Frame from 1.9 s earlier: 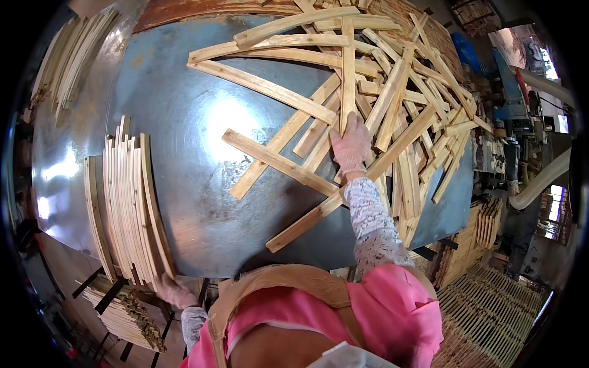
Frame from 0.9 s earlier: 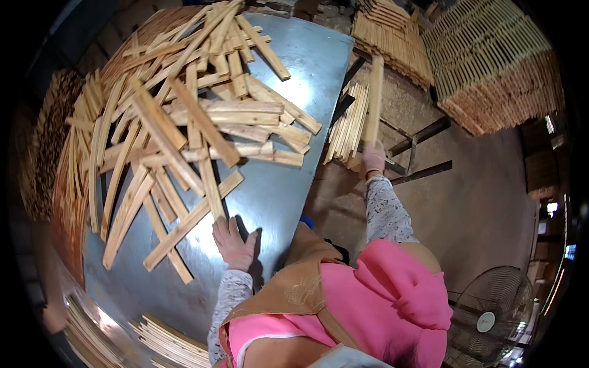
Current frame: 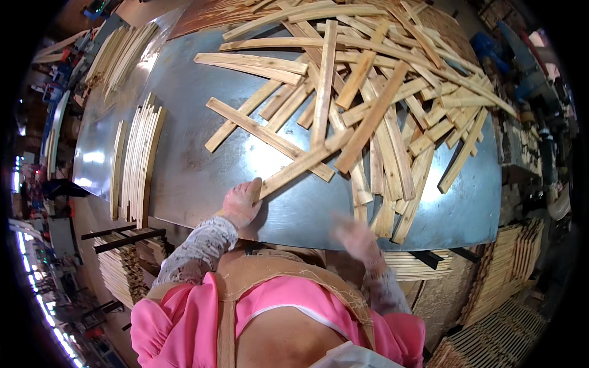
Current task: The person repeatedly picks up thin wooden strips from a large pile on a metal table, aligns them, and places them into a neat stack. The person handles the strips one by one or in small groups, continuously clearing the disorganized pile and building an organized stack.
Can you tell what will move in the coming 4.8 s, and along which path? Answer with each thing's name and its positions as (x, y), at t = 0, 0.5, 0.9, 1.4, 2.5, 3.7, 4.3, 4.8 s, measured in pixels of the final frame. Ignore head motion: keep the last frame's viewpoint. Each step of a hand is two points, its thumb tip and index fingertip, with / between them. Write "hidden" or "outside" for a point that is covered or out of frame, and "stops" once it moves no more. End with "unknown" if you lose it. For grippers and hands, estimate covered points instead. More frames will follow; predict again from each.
wooden strip: (306, 163) (186, 154) (173, 130) (213, 86) hidden (209, 96) (174, 152) (184, 151)
wooden strip: (276, 17) (253, 36) (234, 54) (212, 75) (286, 18) (216, 96) (186, 152) (188, 149)
wooden strip: hidden hidden hidden (254, 15) (321, 11) (194, 83) (145, 140) (145, 140)
left hand: (258, 202)/(256, 181) (186, 169)/(198, 171) (170, 140)/(189, 136) (216, 98)/(231, 93) (250, 40)/(250, 30) (207, 155)/(216, 144) (180, 194)/(194, 194) (198, 208)/(187, 188)
right hand: (333, 231)/(335, 216) (293, 67)/(296, 55) (262, 66)/(265, 50) (222, 124)/(228, 99) (326, 19)/(336, 20) (219, 141)/(224, 131) (275, 122)/(291, 105) (197, 189)/(202, 183)

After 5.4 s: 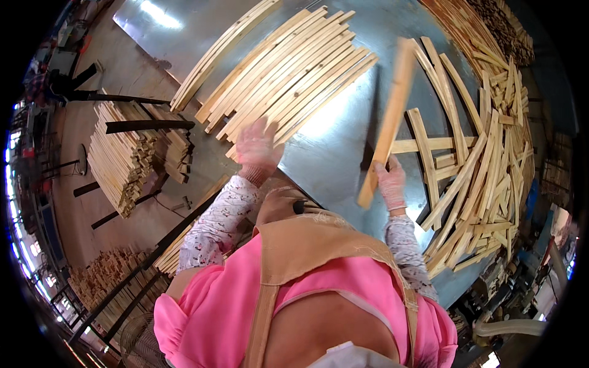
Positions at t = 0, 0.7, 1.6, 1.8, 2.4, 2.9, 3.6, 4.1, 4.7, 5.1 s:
wooden strip: (391, 120) (246, 33) hidden hidden hidden hidden hidden hidden hidden hidden
wooden strip: (436, 91) (436, 91) (389, 115) (356, 118) (323, 91) hidden hidden hidden hidden hidden
wooden strip: (443, 88) (438, 80) (408, 115) (403, 129) (390, 115) (256, 49) (222, 44) hidden hidden hidden
wooden strip: (424, 156) (424, 156) (424, 156) (424, 156) (424, 156) (416, 144) (400, 123) (331, 104) (326, 111) (322, 117)
wooden strip: hidden hidden hidden hidden hidden hidden hidden hidden (345, 82) (316, 68)
left hand: (282, 143)/(277, 121) (210, 75)/(203, 52) (396, 138)/(391, 140) (349, 152)/(338, 146) (327, 124)/(329, 101) (236, 65)/(235, 62) (208, 73)/(193, 52) (291, 155)/(294, 120) (301, 125)/(302, 110) (291, 71)/(285, 61)
right hand: (374, 160)/(376, 156) (446, 140)/(461, 132) (403, 138)/(401, 132) (404, 155)/(395, 149) (394, 167)/(379, 168) (404, 121)/(418, 105) (393, 153)/(411, 140) (316, 114)/(336, 110) (351, 55)/(361, 54) (333, 56)/(345, 35)

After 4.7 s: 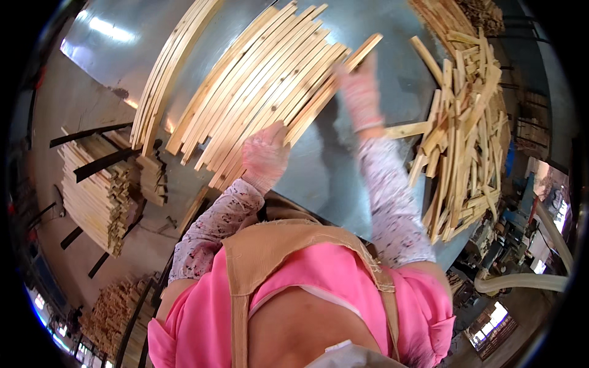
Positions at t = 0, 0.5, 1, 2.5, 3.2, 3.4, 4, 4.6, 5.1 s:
wooden strip: (329, 89) (298, 79) (267, 53) (380, 105) (332, 136) (343, 104) (328, 120) hidden hidden
wooden strip: hidden hidden hidden (438, 189) (369, 154) (371, 143) (344, 129) (309, 114) hidden
wooden strip: hidden hidden hidden (334, 183) (334, 183) (334, 183) (343, 121) hidden hidden
left hand: (286, 143)/(285, 125) (269, 84)/(259, 71) (257, 67)/(258, 67) (367, 134)/(370, 119) (318, 189)/(318, 170) (301, 179)/(299, 151) (285, 173)/(280, 153) (271, 166)/(260, 146) (340, 156)/(341, 130)
right hand: (335, 59)/(343, 54) (319, 66)/(330, 39) (300, 135)/(309, 121) (433, 215)/(423, 199) (359, 176)/(363, 172) (362, 171)/(366, 168) (317, 159)/(328, 147) (279, 163)/(286, 150) (432, 204)/(440, 207)

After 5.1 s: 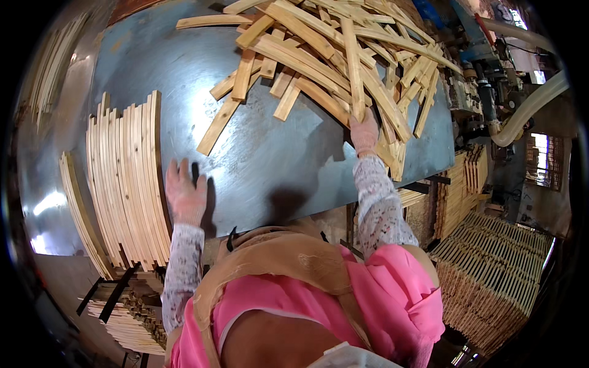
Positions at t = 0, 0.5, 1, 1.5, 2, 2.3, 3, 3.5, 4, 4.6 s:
wooden strip: (224, 117) (249, 99) (187, 162) (166, 180) hidden hidden hidden hidden hidden hidden
wooden strip: (354, 66) (263, 45) (284, 59) (257, 124) (274, 119) (274, 119) (274, 119) (274, 119) (274, 119) (292, 112)
wooden strip: hidden hidden (272, 73) (235, 138) (204, 133) (179, 160) (157, 181) hidden hidden hidden
wooden strip: hidden hidden hidden (248, 119) (235, 143) (254, 132) (203, 130) (81, 184) (80, 191) hidden
wooden strip: hidden hidden hidden hidden hidden hidden (181, 171) (185, 163) (206, 140) (155, 155)
left hand: (201, 178)/(182, 161) (238, 147)/(224, 136) (180, 228)/(168, 226) (243, 155)/(243, 142) (226, 171)/(225, 161) (176, 182)/(196, 175) (186, 195)/(169, 181) (93, 220)/(92, 220) (96, 233)/(77, 234) (170, 172)/(159, 164)
right hand: (351, 117)/(366, 110) (307, 78)/(307, 50) (314, 108)/(319, 94) (257, 130)/(258, 125) (233, 118)/(230, 130) (286, 167)/(290, 142) (207, 133)/(205, 120) (198, 195)/(205, 156) (239, 187)/(244, 165) (290, 123)/(302, 120)

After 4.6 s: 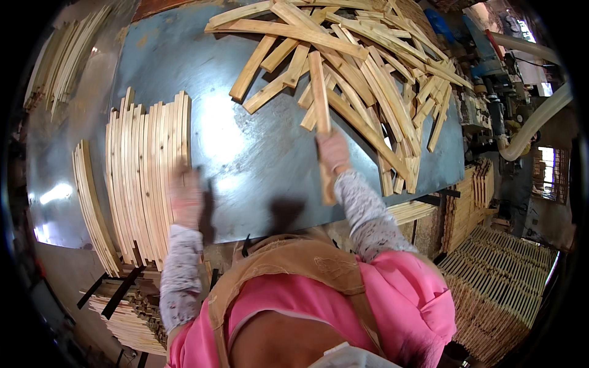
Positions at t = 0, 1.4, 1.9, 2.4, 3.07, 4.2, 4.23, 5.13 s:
wooden strip: (322, 124) (192, 182) hidden hidden hidden hidden hidden hidden
wooden strip: (254, 64) (243, 62) (225, 136) (202, 185) hidden hidden hidden hidden
wooden strip: hidden (301, 39) (280, 115) (218, 140) (235, 187) hidden hidden hidden
wooden strip: hidden (309, 30) (279, 73) (233, 145) (322, 157) hidden hidden hidden
left hand: (197, 171)/(187, 161) (238, 124)/(221, 100) (237, 200)/(238, 189) (251, 214)/(230, 200) (237, 216)/(223, 211) (368, 142)/(375, 134) (369, 149)/(375, 140) (140, 192)/(116, 193)
right hand: (317, 135)/(328, 133) (327, 61)/(337, 42) (283, 115)/(280, 108) (230, 149)/(230, 144) (327, 177)/(325, 162) (372, 243)/(370, 240) (371, 243)/(369, 240) (290, 188)/(286, 166)

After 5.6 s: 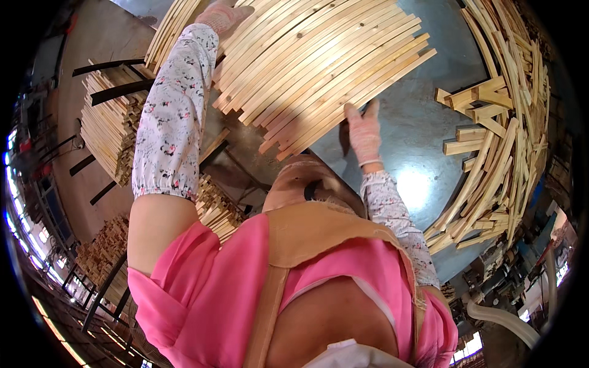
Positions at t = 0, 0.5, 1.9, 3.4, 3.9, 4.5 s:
wide stack of wooden strips: (308, 64) (357, 93) (339, 53) outside outside outside
narrow bundle of wooden strips: (170, 28) (170, 28) (170, 28) outside outside outside
left hand: (248, 12)/(230, 1) (309, 50)/(287, 28) (267, 11)/outside outside outside (217, 3)/outside
right hand: (349, 105)/(374, 97) (421, 90)/(429, 86) (426, 105)/(435, 89) (221, 15)/(248, 7) outside outside

